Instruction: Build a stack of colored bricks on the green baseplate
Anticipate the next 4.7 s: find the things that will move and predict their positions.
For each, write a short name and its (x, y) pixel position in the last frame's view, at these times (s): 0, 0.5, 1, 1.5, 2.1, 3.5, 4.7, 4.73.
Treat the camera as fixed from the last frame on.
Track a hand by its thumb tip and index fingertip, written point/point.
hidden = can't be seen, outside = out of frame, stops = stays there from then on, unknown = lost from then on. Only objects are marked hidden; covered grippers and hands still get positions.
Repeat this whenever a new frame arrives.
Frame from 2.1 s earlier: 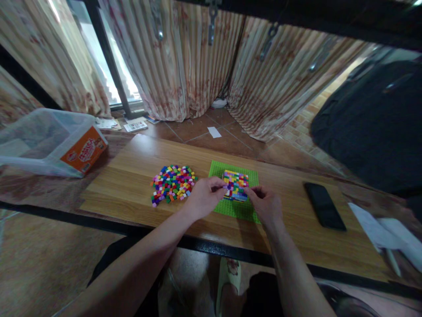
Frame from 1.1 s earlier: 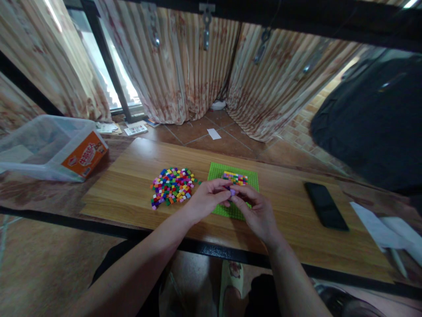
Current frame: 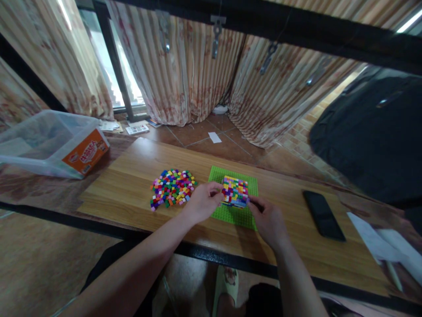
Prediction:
left hand: (224, 196)/(227, 193) (224, 198)/(228, 194) (223, 198)/(227, 194) (223, 198)/(227, 193) (207, 187)/(213, 183) (233, 198)/(238, 199) (239, 199)/(244, 194) (239, 199)/(244, 194)
right hand: (248, 201)/(244, 197) (245, 201)/(248, 191) (246, 195)/(246, 192) (244, 195)/(244, 193) (254, 190)/(248, 194) (253, 189)/(246, 189) (246, 195)/(243, 190) (246, 195)/(243, 190)

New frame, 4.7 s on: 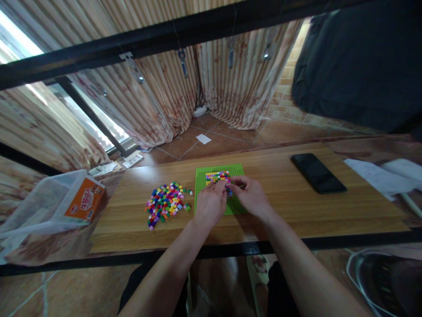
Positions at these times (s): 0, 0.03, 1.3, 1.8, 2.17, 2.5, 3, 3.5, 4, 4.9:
small pale blue brick: (191, 192) (191, 192) (191, 192) (190, 191) (204, 187) (216, 189) hidden hidden hidden hidden
left hand: (224, 192)/(228, 186) (224, 192)/(228, 185) (185, 194)/(192, 188) (189, 193)/(192, 194) (204, 190)/(207, 189) (215, 191)/(221, 191) (226, 190)/(228, 193) (222, 192)/(225, 181) (222, 192)/(224, 180) (177, 190)/(183, 185)

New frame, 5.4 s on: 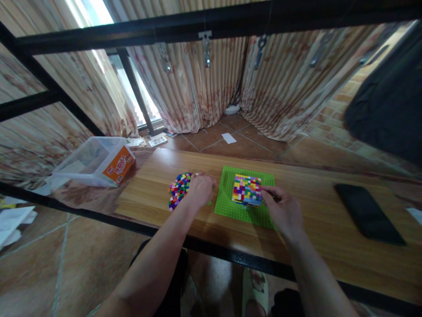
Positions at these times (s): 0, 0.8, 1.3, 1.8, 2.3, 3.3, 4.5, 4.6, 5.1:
small lime green brick: (208, 201) (208, 201) (208, 201) (208, 201) (208, 201) (210, 201) (243, 187) stops
left hand: (209, 189)/(215, 189) (247, 196)/(249, 196) (251, 196)/(251, 198) (250, 195)/(251, 200) (250, 197)/(251, 200) (204, 201)/(212, 204) (246, 189)/(242, 189) (247, 191)/(244, 190) (243, 194)/(246, 193)
right hand: (262, 191)/(259, 190) (263, 190)/(258, 189) (262, 191)/(257, 188) (256, 193)/(256, 188) (255, 193)/(256, 188) (259, 191)/(258, 189) (246, 193)/(244, 190) stops

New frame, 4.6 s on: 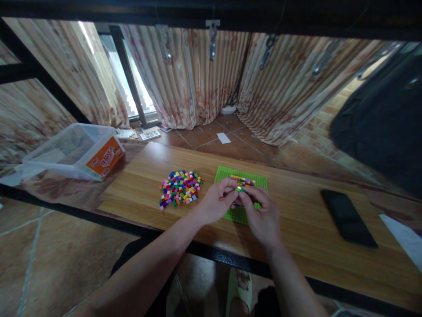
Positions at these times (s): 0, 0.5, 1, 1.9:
left hand: (242, 193)/(239, 191) (238, 195)/(240, 194) (235, 194)/(238, 189) (234, 209)/(244, 204)

